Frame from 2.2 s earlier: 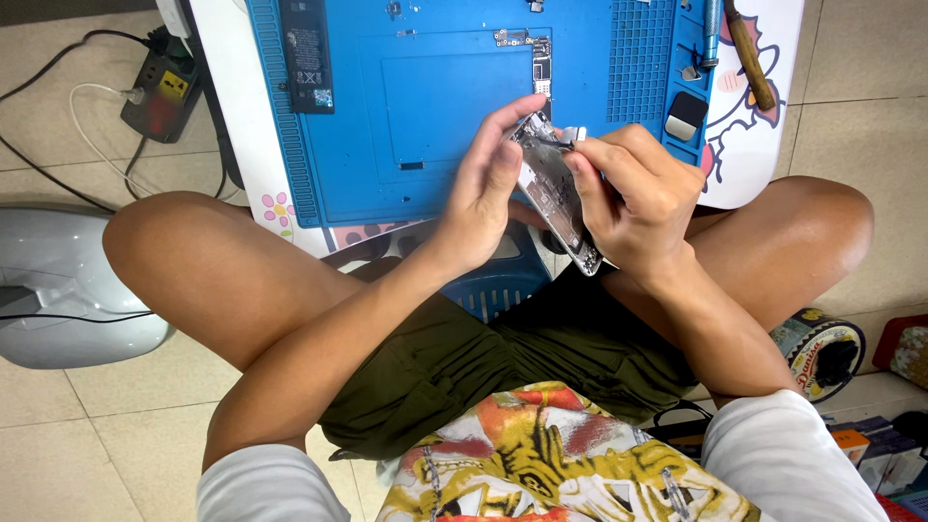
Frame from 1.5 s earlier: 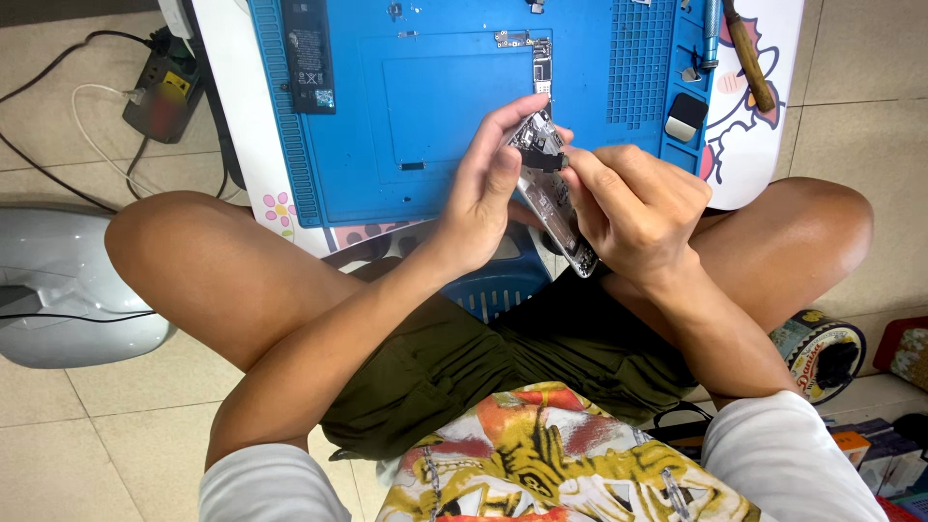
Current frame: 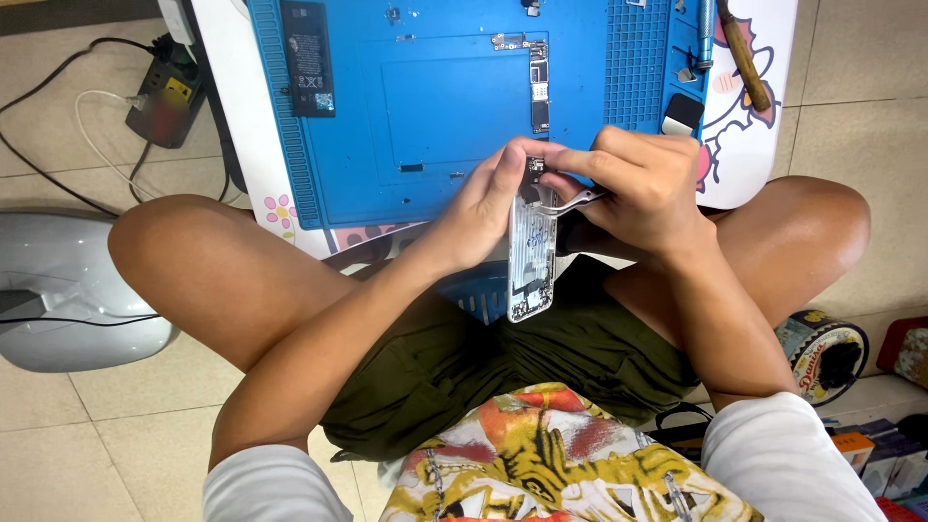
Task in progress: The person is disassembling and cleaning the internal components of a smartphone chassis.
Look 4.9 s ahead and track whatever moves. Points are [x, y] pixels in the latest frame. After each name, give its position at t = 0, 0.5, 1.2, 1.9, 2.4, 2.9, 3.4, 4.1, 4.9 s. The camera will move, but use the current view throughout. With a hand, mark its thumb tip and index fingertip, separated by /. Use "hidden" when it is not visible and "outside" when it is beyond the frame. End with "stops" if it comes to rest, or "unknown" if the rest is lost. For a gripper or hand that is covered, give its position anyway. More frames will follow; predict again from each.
silver smartphone chassis: [532, 239] [538, 236] [538, 236] [538, 237] [538, 246] [541, 240] [549, 227] [542, 220] [545, 230]
curved metal tweezers: [577, 202] [558, 213] [560, 219] [583, 205] [593, 205] [603, 230] [583, 229] [552, 232] [560, 243]
black charging port flex cable: [532, 178] [540, 176] [544, 179] [532, 175] [534, 180] [540, 181] [546, 162] [541, 191] [544, 203]
left hand: [514, 147]/[568, 148] [514, 151]/[565, 146] [516, 160]/[564, 141] [508, 147]/[557, 137] [511, 152]/[564, 151] [515, 162]/[561, 154] [519, 163]/[550, 138] [530, 200]/[553, 148] [524, 214]/[553, 158]
right hand: [552, 159]/[552, 162] [553, 164]/[544, 164] [560, 163]/[551, 165] [563, 159]/[545, 160] [547, 171]/[543, 164] [532, 210]/[537, 167] [561, 174]/[565, 170] [541, 181]/[540, 175] [550, 232]/[546, 189]

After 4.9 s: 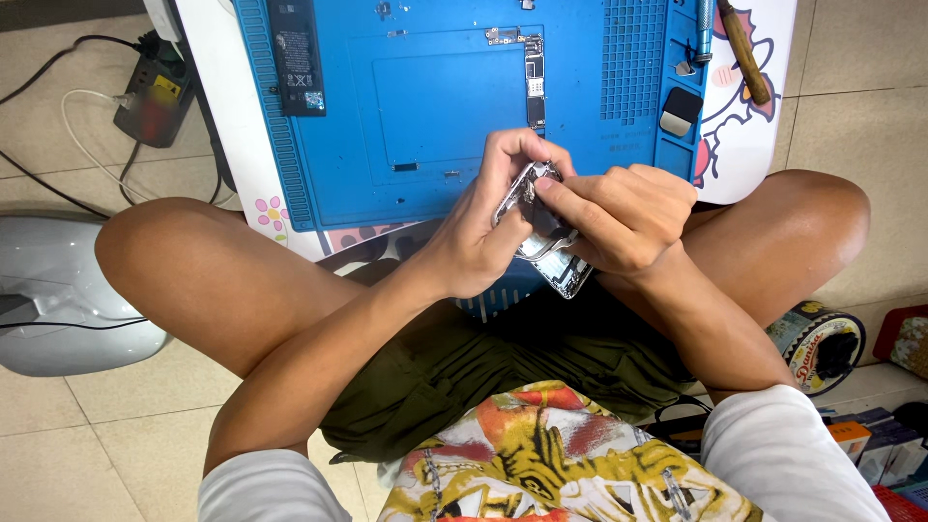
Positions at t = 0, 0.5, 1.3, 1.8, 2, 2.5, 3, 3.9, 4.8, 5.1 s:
silver smartphone chassis: [542, 232] [542, 234] [533, 260] [528, 259] [526, 258] [512, 258] [520, 260] [524, 250] stops
curved metal tweezers: [557, 245] [570, 234] [582, 195] [580, 203] [586, 194] [621, 173] [568, 211] [543, 231] [551, 240] [556, 242]
black charging port flex cable: [541, 204] [548, 201] [539, 192] [533, 192] [534, 190] [508, 187] [521, 198] [518, 202] [531, 201] [536, 206]
left hand: [520, 216]/[549, 159] [529, 212]/[548, 163] [497, 155]/[545, 137] [496, 154]/[556, 137] [493, 147]/[551, 136] [474, 135]/[549, 128] [491, 148]/[554, 135] [490, 170]/[551, 133] [475, 167]/[544, 123] [468, 154]/[544, 122]
right hand: [547, 234]/[542, 189] [536, 197]/[544, 181] [531, 193]/[537, 180] [533, 199]/[538, 182] [536, 195]/[538, 182] [560, 184]/[563, 162] [534, 186]/[536, 181] [550, 188]/[538, 165] [547, 193]/[547, 177] [550, 189]/[550, 174]

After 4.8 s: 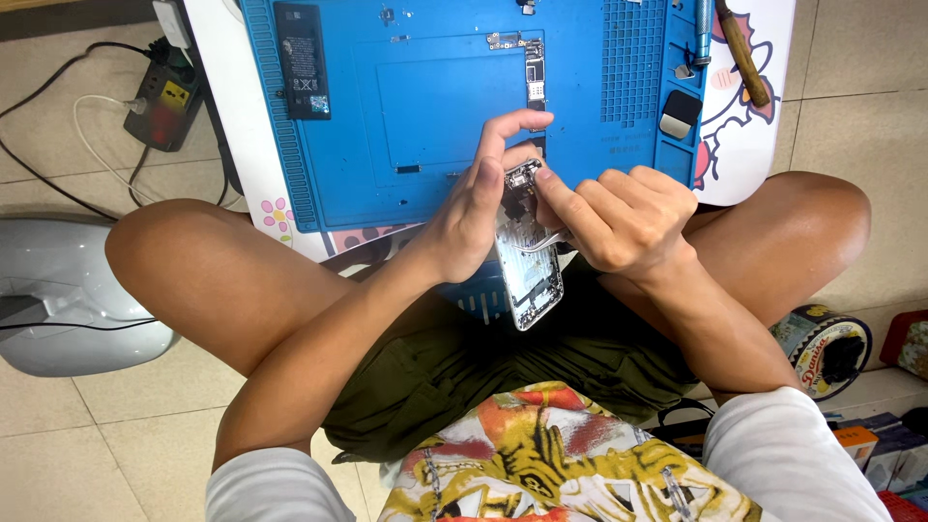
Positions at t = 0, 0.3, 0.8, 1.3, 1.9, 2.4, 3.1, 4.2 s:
silver smartphone chassis: [528, 246] [528, 249] [516, 239] [524, 238] [513, 208] [529, 181] [562, 151] [553, 147]
curved metal tweezers: [551, 239] [556, 241] [608, 204] [616, 162] [610, 149] [607, 159] [648, 142] [635, 148]
black charging port flex cable: [531, 200] [535, 205] [573, 157] [560, 126] [510, 100] [403, 34] [323, 132] [301, 153]
left hand: [475, 166]/[544, 124] [468, 154]/[544, 123] [490, 142]/[554, 154] [557, 177]/[565, 161] [508, 133]/[517, 126] [416, 74]/[418, 58] [323, 163]/[317, 164] [278, 170]/[281, 163]
right hand: [547, 193]/[547, 178] [550, 189]/[550, 174] [587, 151]/[583, 138] [563, 161]/[564, 163] [548, 160]/[562, 159] [551, 178]/[564, 189] [589, 146]/[598, 160] [580, 148]/[591, 162]

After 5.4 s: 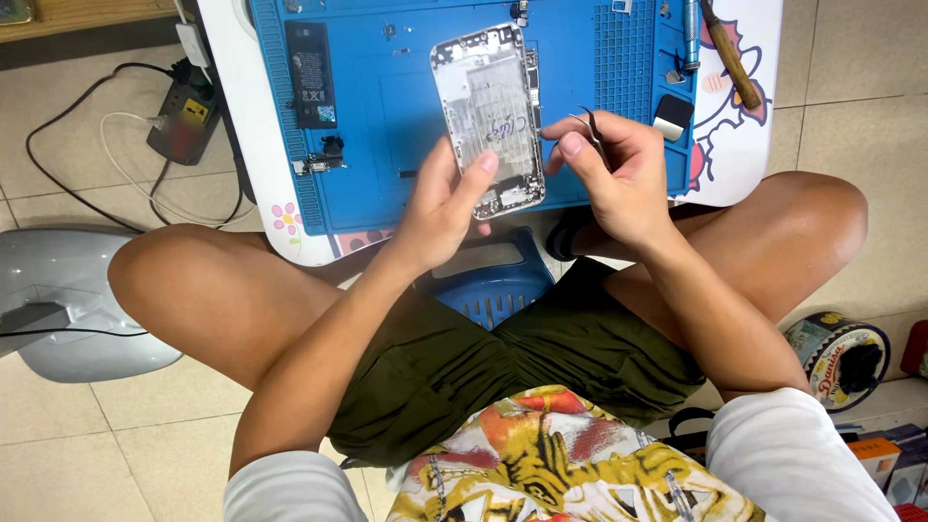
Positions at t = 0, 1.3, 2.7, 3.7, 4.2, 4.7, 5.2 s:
silver smartphone chassis: [487, 122] [479, 110] [478, 143] [479, 144] [478, 143] [484, 146] [446, 124]
curved metal tweezers: [597, 142] [570, 151] [565, 162] [564, 162] [568, 162] [591, 140] [639, 90]
left hand: [493, 155]/[505, 142] [507, 161]/[489, 117] [519, 174]/[509, 148] [519, 177]/[511, 148] [521, 182]/[510, 152] [526, 186]/[513, 153] [494, 151]/[496, 109]
right hand: [557, 133]/[542, 135] [548, 149]/[547, 129] [543, 143]/[535, 149] [543, 152]/[535, 156] [544, 138]/[534, 149] [570, 122]/[563, 121] [612, 69]/[611, 60]

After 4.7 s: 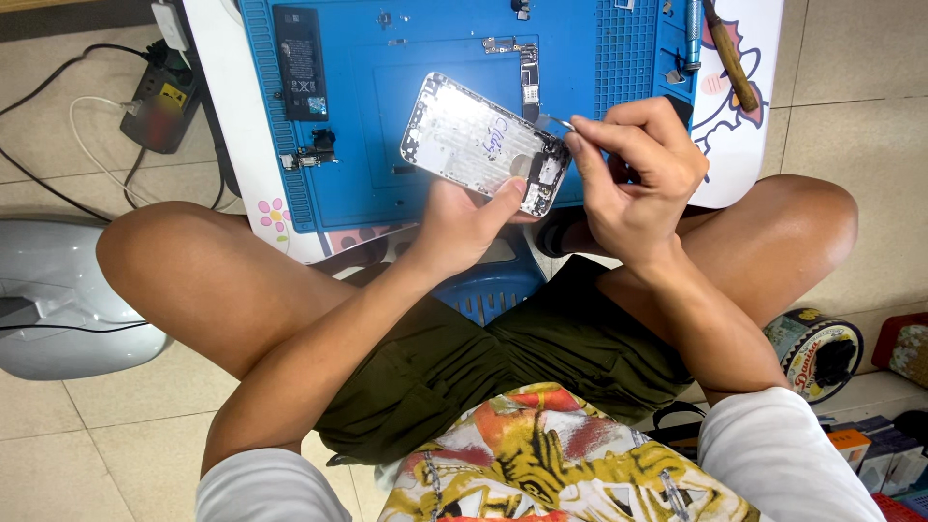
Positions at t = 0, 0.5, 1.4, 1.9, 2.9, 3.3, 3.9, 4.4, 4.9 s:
silver smartphone chassis: [484, 144] [448, 122] [428, 128] [450, 139] [464, 149] [482, 162] [485, 172] [458, 168] [445, 165]
curved metal tweezers: [597, 142] [645, 91] [635, 91] [585, 147] [580, 162] [654, 110] [642, 124] [500, 46] outside
left hand: [527, 187]/[513, 152] [497, 151]/[501, 107] [489, 146]/[457, 93] [521, 155]/[509, 121] [517, 165]/[508, 128] [497, 148]/[544, 148] [455, 138]/[555, 168] [420, 145]/[535, 168] [402, 148]/[527, 164]
right hand: [576, 124]/[570, 122] [618, 69]/[617, 59] [608, 76]/[587, 77] [546, 133]/[542, 144] [526, 148]/[522, 143] [623, 110]/[622, 129] [580, 103]/[574, 111] [437, 49]/[446, 53] outside

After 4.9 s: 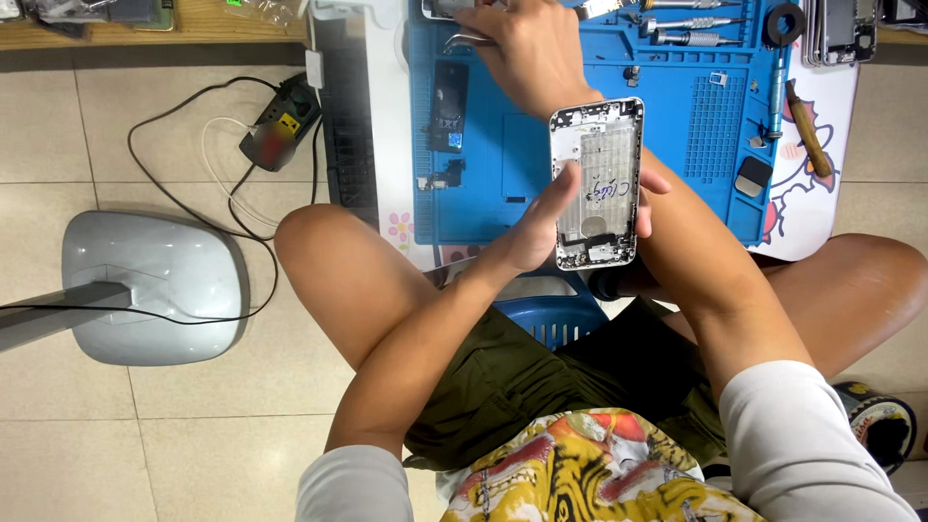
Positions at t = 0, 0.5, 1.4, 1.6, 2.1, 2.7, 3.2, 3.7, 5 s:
silver smartphone chassis: [596, 184] [596, 181] [598, 177] [602, 178] [599, 167] [602, 168] [601, 165] [584, 149] [644, 223]
curved metal tweezers: [471, 39] [458, 30] [643, 18] [787, 34] [802, 77] [767, 98] stops
brown-handled brush: [808, 129] [808, 129] [808, 129] hidden hidden hidden [806, 124] [745, 154] [724, 169]
left hand: [571, 166]/[662, 190] [585, 167]/[661, 181] [583, 151]/[661, 150] [584, 149]/[658, 159] [581, 138]/[644, 166] [563, 139]/[647, 167] [553, 134]/[648, 165] [533, 143]/[621, 134] [635, 185]/[679, 173]
right hand: [471, 28]/[465, 12] [460, 28]/[470, 31] [655, 18]/[642, 43] [773, 41]/[767, 23] [766, 76]/[766, 67] [768, 84]/[766, 69] [799, 140]/[810, 130] [739, 167]/[735, 137] [697, 174]/[699, 200]

